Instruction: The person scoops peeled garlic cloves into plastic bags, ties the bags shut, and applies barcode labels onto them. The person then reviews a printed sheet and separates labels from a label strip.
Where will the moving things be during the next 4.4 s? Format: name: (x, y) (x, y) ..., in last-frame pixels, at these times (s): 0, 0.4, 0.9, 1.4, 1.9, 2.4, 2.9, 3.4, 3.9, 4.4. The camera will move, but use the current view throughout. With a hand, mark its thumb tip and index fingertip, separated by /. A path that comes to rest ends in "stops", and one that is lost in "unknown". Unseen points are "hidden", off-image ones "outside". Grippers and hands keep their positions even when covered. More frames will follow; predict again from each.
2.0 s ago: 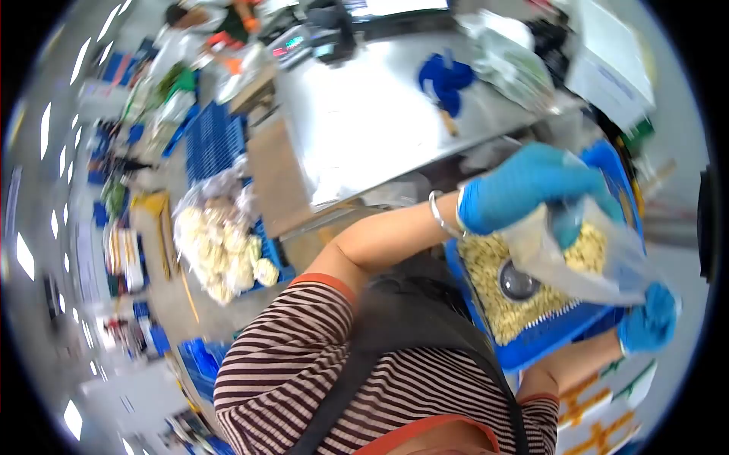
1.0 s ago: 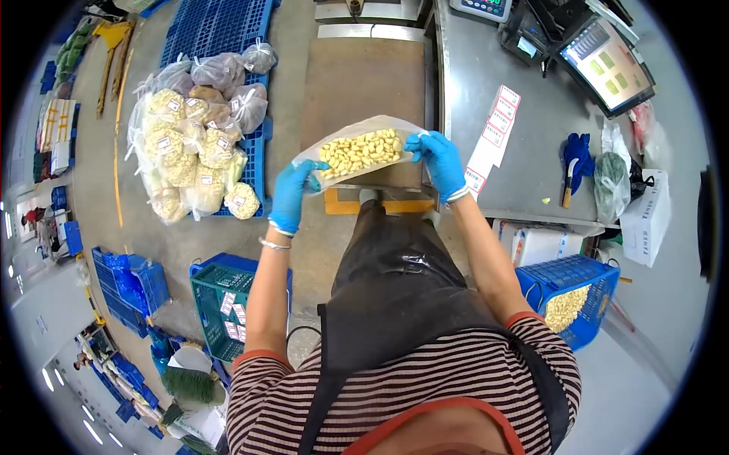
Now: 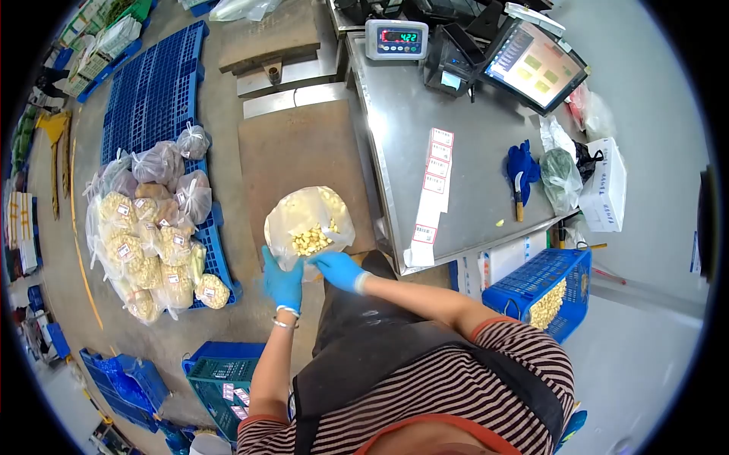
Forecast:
clear plastic bag of peeled garlic: (309, 227) (304, 217) (310, 227) (313, 231) (305, 225) (294, 208) (303, 214) (303, 214) (304, 207) (312, 211)
left hand: (290, 259)/(272, 251) (275, 251)/(270, 241) (274, 253)/(262, 247) (269, 262)/(267, 257) (288, 246)/(292, 244) (303, 220)/(292, 196) (316, 253)/(307, 256) (316, 256)/(314, 260) (310, 213)/(303, 191) (316, 239)/(309, 243)
right hand: (319, 263)/(313, 261) (300, 222)/(299, 221) (358, 246)/(341, 247) (561, 267)/(569, 261) (323, 236)/(324, 232) (306, 230)/(305, 225) (318, 189)/(320, 191) (319, 188)/(324, 190) (312, 209)/(310, 210) (317, 188)/(317, 190)

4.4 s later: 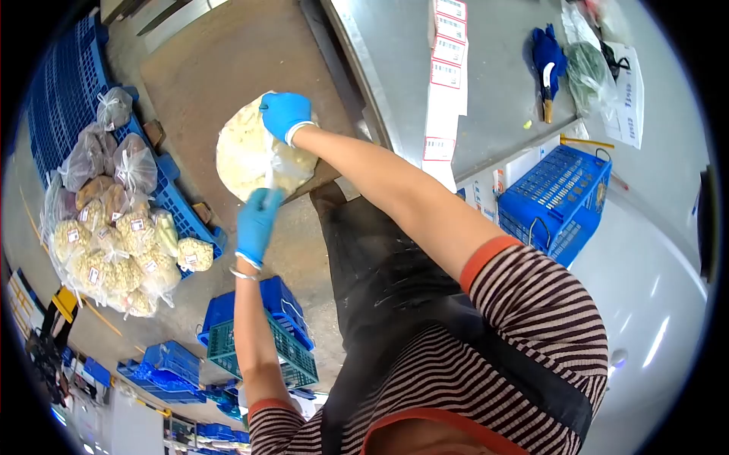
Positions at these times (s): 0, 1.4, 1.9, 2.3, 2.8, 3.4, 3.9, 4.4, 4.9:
clear plastic bag of peeled garlic: (264, 148) (281, 146) (281, 146) (281, 146) (247, 152) (225, 162) (177, 251) (56, 319) hidden
strip of red-bordered barcode labels: (445, 91) (458, 91) (449, 96) (456, 96) (404, 88) stops
red-bordered barcode label: (448, 50) (443, 54) (430, 55) (515, 33) (241, 75) (205, 143) (186, 197) (50, 301) hidden
red-bordered barcode label: (445, 74) (452, 80) (452, 82) (456, 77) (428, 75) stops
left hand: (281, 194)/(274, 199) (449, 74)/(440, 72) (445, 76)/(438, 73) (443, 76)/(420, 69) (271, 183)/(267, 150) (253, 184)/(254, 163) (177, 250)/(175, 236) (67, 339)/(60, 337) (144, 323)/(152, 298)
right hand: (264, 110)/(265, 112) (484, 77)/(479, 64) (464, 51)/(459, 50) (540, 43)/(537, 36) (252, 93)/(244, 84) (220, 145)/(204, 128) (263, 140)/(269, 109) (247, 212)/(243, 185) (229, 336)/(223, 293)

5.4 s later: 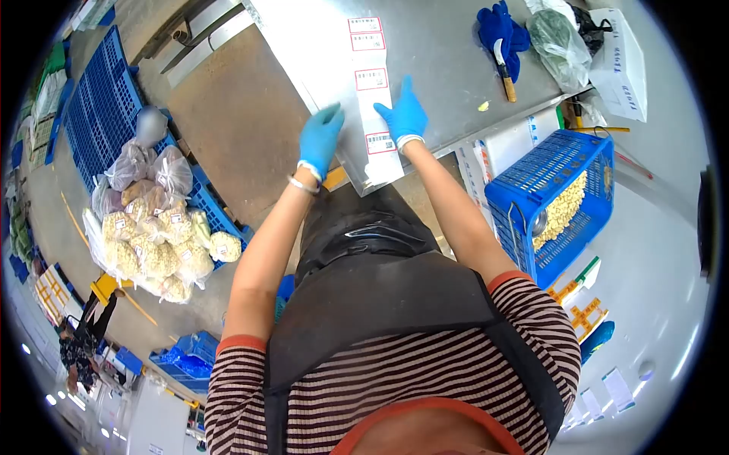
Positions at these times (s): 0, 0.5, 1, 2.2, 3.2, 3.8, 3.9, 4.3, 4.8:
strip of red-bordered barcode labels: (374, 97) (371, 101) (375, 101) (379, 76) (388, 93) (394, 91) (396, 91) (402, 88) (404, 70)
red-bordered barcode label: (371, 78) (368, 81) (375, 89) (419, 89) (392, 97) (396, 94) (397, 95) (404, 92) (411, 91)
left hand: (342, 114)/(337, 107) (361, 60)/(355, 66) (357, 66)/(358, 71) (390, 121)/(383, 92) (406, 158)/(404, 138) (411, 150)/(409, 133) (412, 148)/(410, 132) (409, 115)/(400, 89) (383, 102)/(377, 86)
right hand: (381, 105)/(411, 79) (388, 104)/(400, 77) (385, 82)/(380, 63) (434, 80)/(428, 74) (399, 88)/(398, 83) (402, 86)/(401, 82) (402, 87)/(401, 82) (405, 87)/(406, 78) (392, 95)/(410, 63)

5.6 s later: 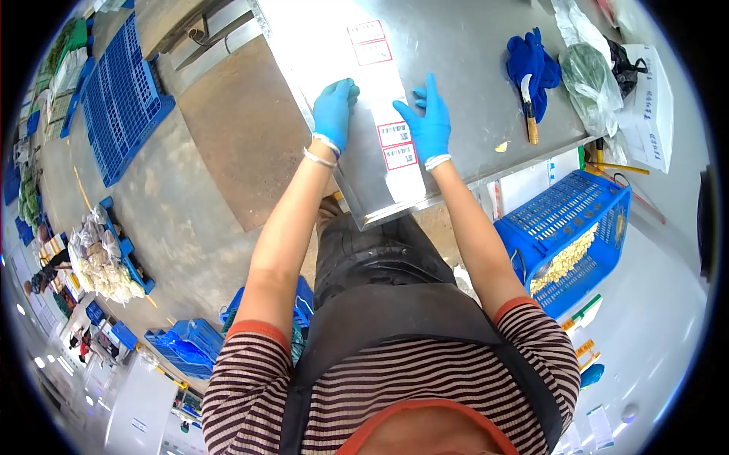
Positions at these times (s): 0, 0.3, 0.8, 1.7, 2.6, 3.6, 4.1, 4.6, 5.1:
strip of red-bordered barcode labels: (384, 105) (386, 102) (408, 133) (442, 97) (444, 110) (464, 97) stops
left hand: (343, 84)/(352, 82) (354, 73)/(365, 83) (417, 155)/(416, 140) (436, 148)/(430, 148) (431, 140)/(419, 137) outside unknown
right hand: (396, 106)/(429, 76) (399, 103)/(412, 76) (455, 102)/(404, 109) (485, 14)/(484, 3) (441, 227)/(436, 201) unknown

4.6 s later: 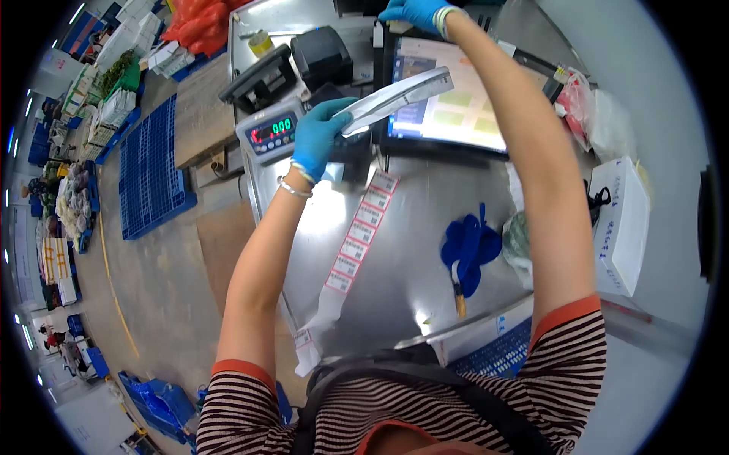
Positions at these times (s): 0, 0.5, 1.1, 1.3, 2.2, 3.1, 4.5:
folded white printed sheets: (395, 98) (325, 285) (324, 353) (322, 357) (341, 314) (300, 326) (299, 347)
left hand: (348, 114)/(350, 104) (304, 270)/(309, 261) (301, 328)/(306, 316) (306, 325)/(309, 319) (309, 322)/(315, 297) (294, 311)/(325, 296) (316, 312)/(322, 303)
right hand: (379, 20)/(393, 16) (356, 264)/(356, 253) (346, 332)/(341, 325) (334, 347)/(340, 321) (350, 297)/(360, 280) (342, 321)/(336, 313) (338, 335)/(329, 313)

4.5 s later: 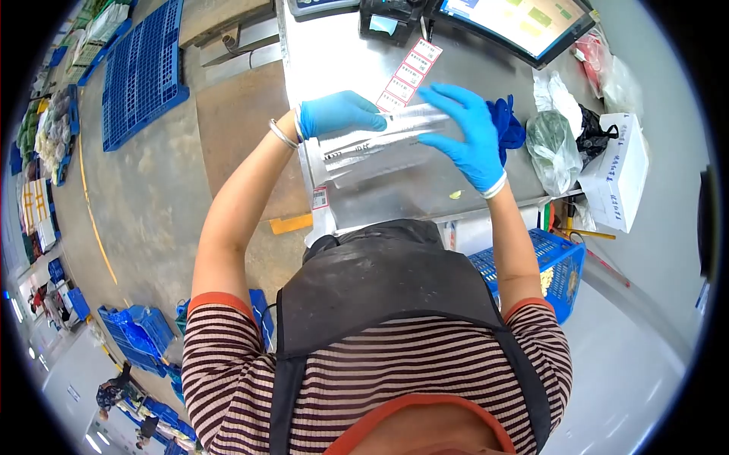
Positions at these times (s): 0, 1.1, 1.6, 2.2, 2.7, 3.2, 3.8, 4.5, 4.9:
folded white printed sheets: (382, 139) (394, 146) (401, 146) (403, 135) (401, 157) (396, 168) (383, 193) (393, 204) (403, 194)
left hand: (382, 125)/(381, 125) (362, 146)/(366, 140) (360, 125)/(362, 127) (357, 139)/(359, 130) (366, 163)/(365, 163) (359, 172)/(359, 170) (350, 180)/(351, 176) (369, 211)/(368, 174) (375, 186)/(374, 178)
right hand: (425, 133)/(425, 99) (425, 124)/(426, 109) (449, 122)/(440, 101) (453, 109)/(448, 104) (444, 104)/(435, 99) (446, 115)/(435, 101) (440, 155)/(435, 144) (435, 190)/(431, 186) (438, 180)/(431, 170)

